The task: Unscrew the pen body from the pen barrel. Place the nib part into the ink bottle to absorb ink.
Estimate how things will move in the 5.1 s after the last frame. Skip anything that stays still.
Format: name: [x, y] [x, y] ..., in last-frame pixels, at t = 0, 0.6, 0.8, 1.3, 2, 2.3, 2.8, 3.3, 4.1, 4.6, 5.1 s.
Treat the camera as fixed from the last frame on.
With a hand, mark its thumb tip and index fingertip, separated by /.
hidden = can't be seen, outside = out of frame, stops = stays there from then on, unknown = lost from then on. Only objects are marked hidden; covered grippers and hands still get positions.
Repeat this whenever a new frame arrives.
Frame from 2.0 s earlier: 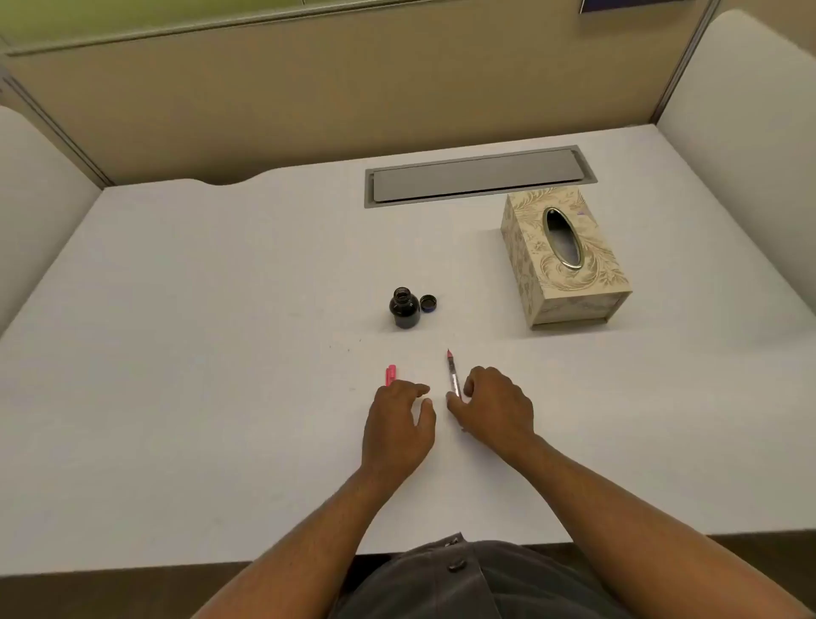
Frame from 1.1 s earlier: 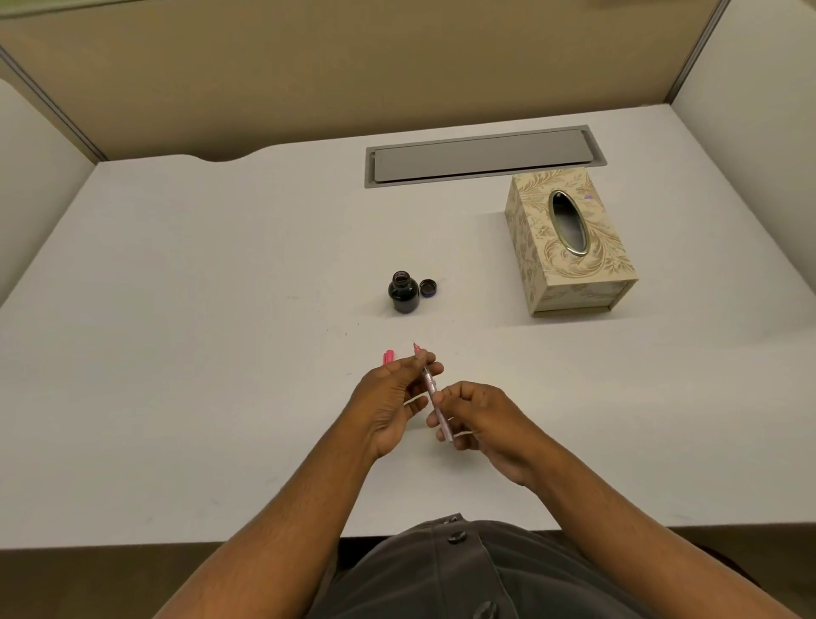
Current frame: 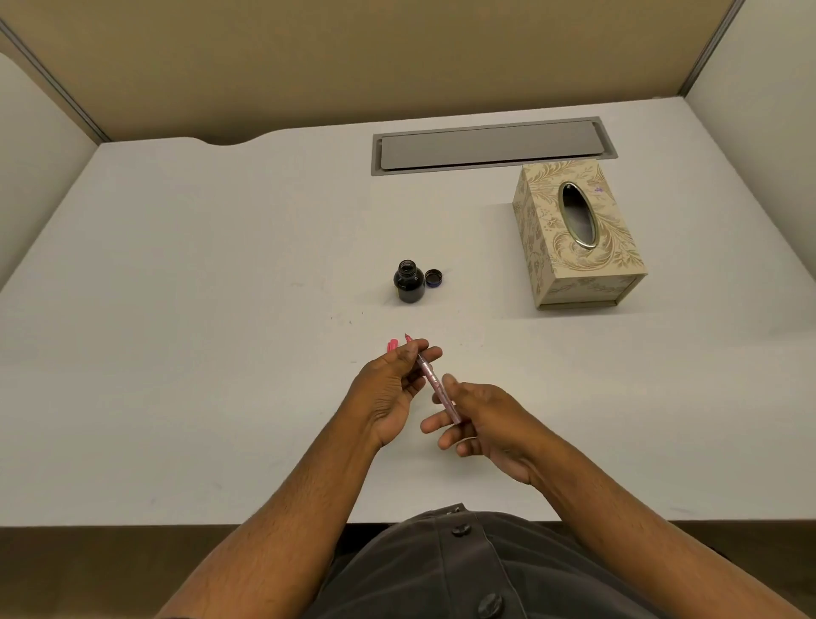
pen nib section with red-tipped ink converter: [423, 362] [424, 367] [423, 365] [425, 364] [426, 366] [426, 364] [425, 362] [425, 365] [394, 350] [404, 362] [407, 366]
silver-pink patterned pen barrel: [446, 400] [447, 408] [445, 407] [446, 404] [447, 408] [448, 408] [447, 408] [448, 412] [439, 431] [473, 359] [477, 355]
left hand: [416, 345]/[428, 345] [415, 353]/[429, 351] [413, 349]/[428, 349] [415, 346]/[430, 346] [416, 349]/[431, 349] [416, 349]/[432, 349] [416, 346]/[431, 345] [415, 347]/[430, 346] [379, 321]/[393, 323] [391, 332]/[404, 336] [394, 335]/[407, 338]
right hand: [442, 376]/[431, 403] [452, 387]/[427, 412] [441, 382]/[428, 401] [450, 384]/[426, 411] [445, 383]/[428, 407] [443, 384]/[427, 404] [438, 375]/[423, 394] [442, 383]/[422, 407] [435, 412]/[425, 430] [472, 360]/[475, 370] [477, 356]/[483, 362]

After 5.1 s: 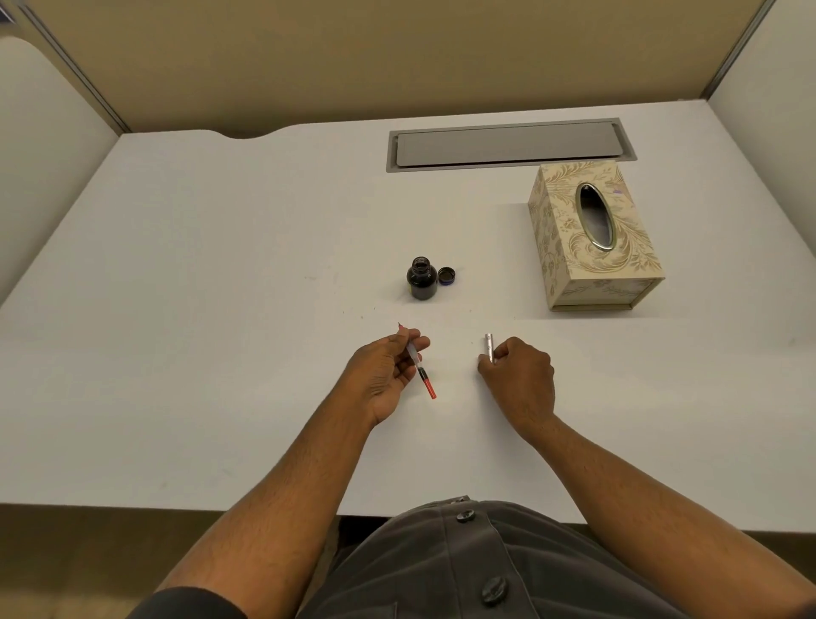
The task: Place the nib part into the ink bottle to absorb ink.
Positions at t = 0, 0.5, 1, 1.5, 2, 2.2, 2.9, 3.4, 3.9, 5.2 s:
left hand: [406, 331]/[419, 335] [405, 331]/[418, 335] [406, 331]/[419, 335] [407, 332]/[421, 337] [408, 333]/[421, 338] [407, 330]/[421, 335] [413, 328]/[431, 326] [414, 330]/[432, 329] [417, 331]/[435, 329] [422, 330]/[439, 327]
right hand: [488, 355]/[494, 361] [483, 355]/[497, 359] [478, 355]/[498, 356] [474, 354]/[497, 353] [471, 346]/[497, 348] [464, 353]/[458, 375] [435, 401]/[431, 409] [433, 402]/[424, 410] [428, 405]/[438, 414] [438, 403]/[442, 412]

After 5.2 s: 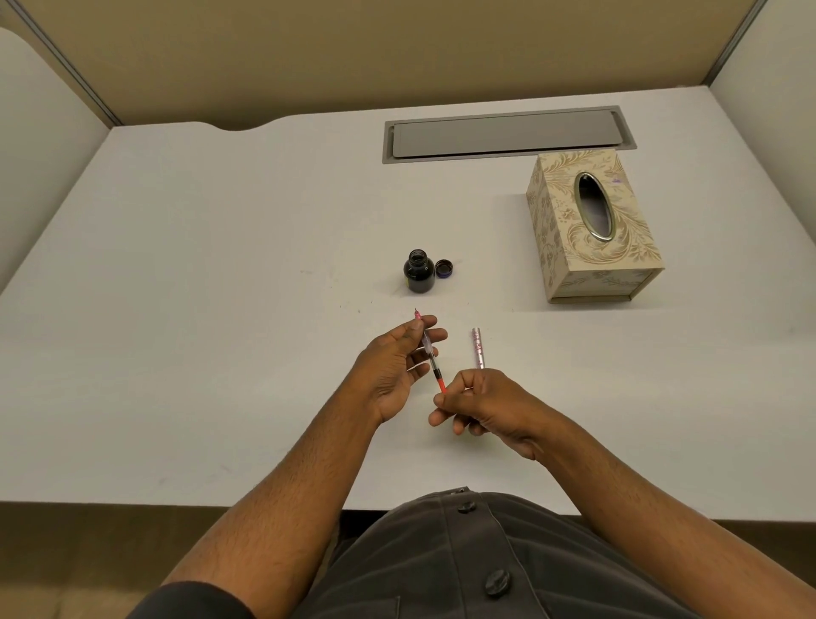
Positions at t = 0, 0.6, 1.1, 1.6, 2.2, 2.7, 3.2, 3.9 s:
pen nib section with red-tipped ink converter: [431, 356] [433, 355] [432, 356] [433, 358] [434, 362] [431, 355] [443, 347] [426, 213]
left hand: [419, 324]/[436, 321] [420, 324]/[438, 322] [420, 324]/[439, 321] [422, 325]/[440, 323] [422, 329]/[441, 329] [413, 328]/[430, 327] [427, 353]/[438, 357] [425, 228]/[430, 224]
right hand: [436, 397]/[440, 406] [435, 394]/[439, 406] [444, 388]/[431, 406] [444, 389]/[427, 403] [445, 394]/[427, 409] [447, 386]/[436, 394] [471, 319]/[462, 328] [424, 172]/[427, 182]

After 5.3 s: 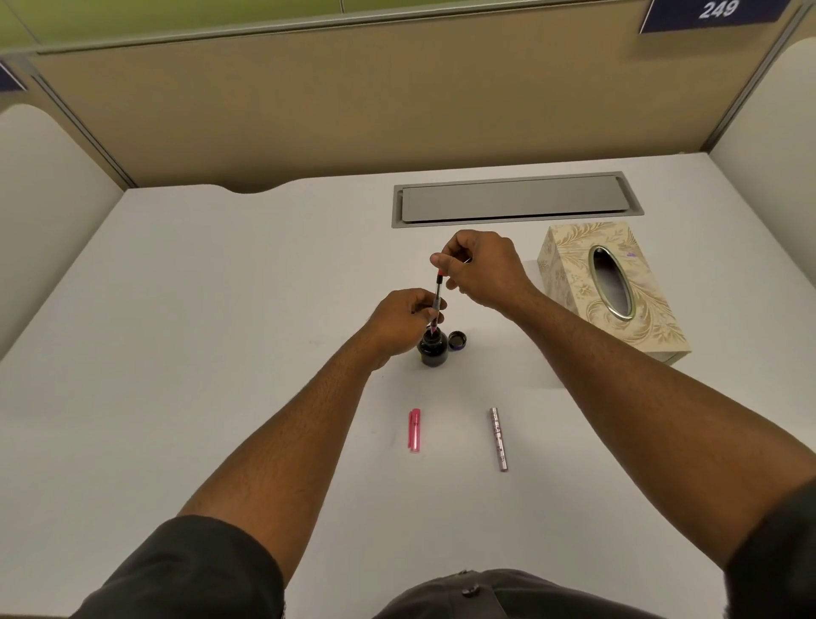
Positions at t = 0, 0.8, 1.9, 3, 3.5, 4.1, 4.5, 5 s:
pen nib section with red-tipped ink converter: [437, 299] [434, 297] [432, 312] stops
left hand: [430, 307]/[444, 303] [449, 307]/[432, 308] [441, 319]/[436, 315] [441, 327]/[436, 320] stops
right hand: [433, 254]/[444, 262] [427, 252]/[431, 256] [427, 275]/[427, 278] [425, 286]/[429, 288] [420, 274]/[443, 289] [425, 276]/[443, 282] stops

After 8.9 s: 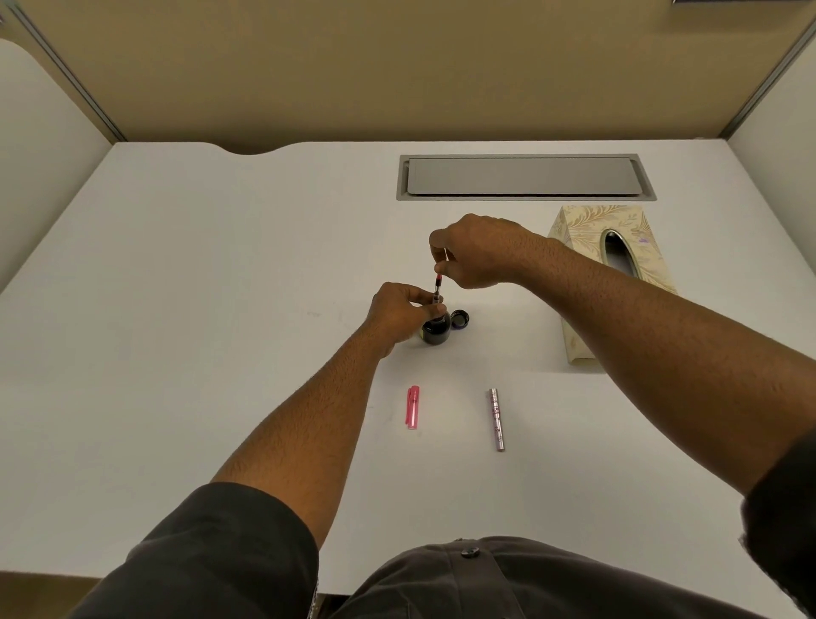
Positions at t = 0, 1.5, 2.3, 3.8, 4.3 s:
right hand: [438, 262]/[442, 257] [425, 265]/[443, 259] [433, 273]/[440, 262] [442, 264]/[450, 259] [463, 306]/[470, 301]

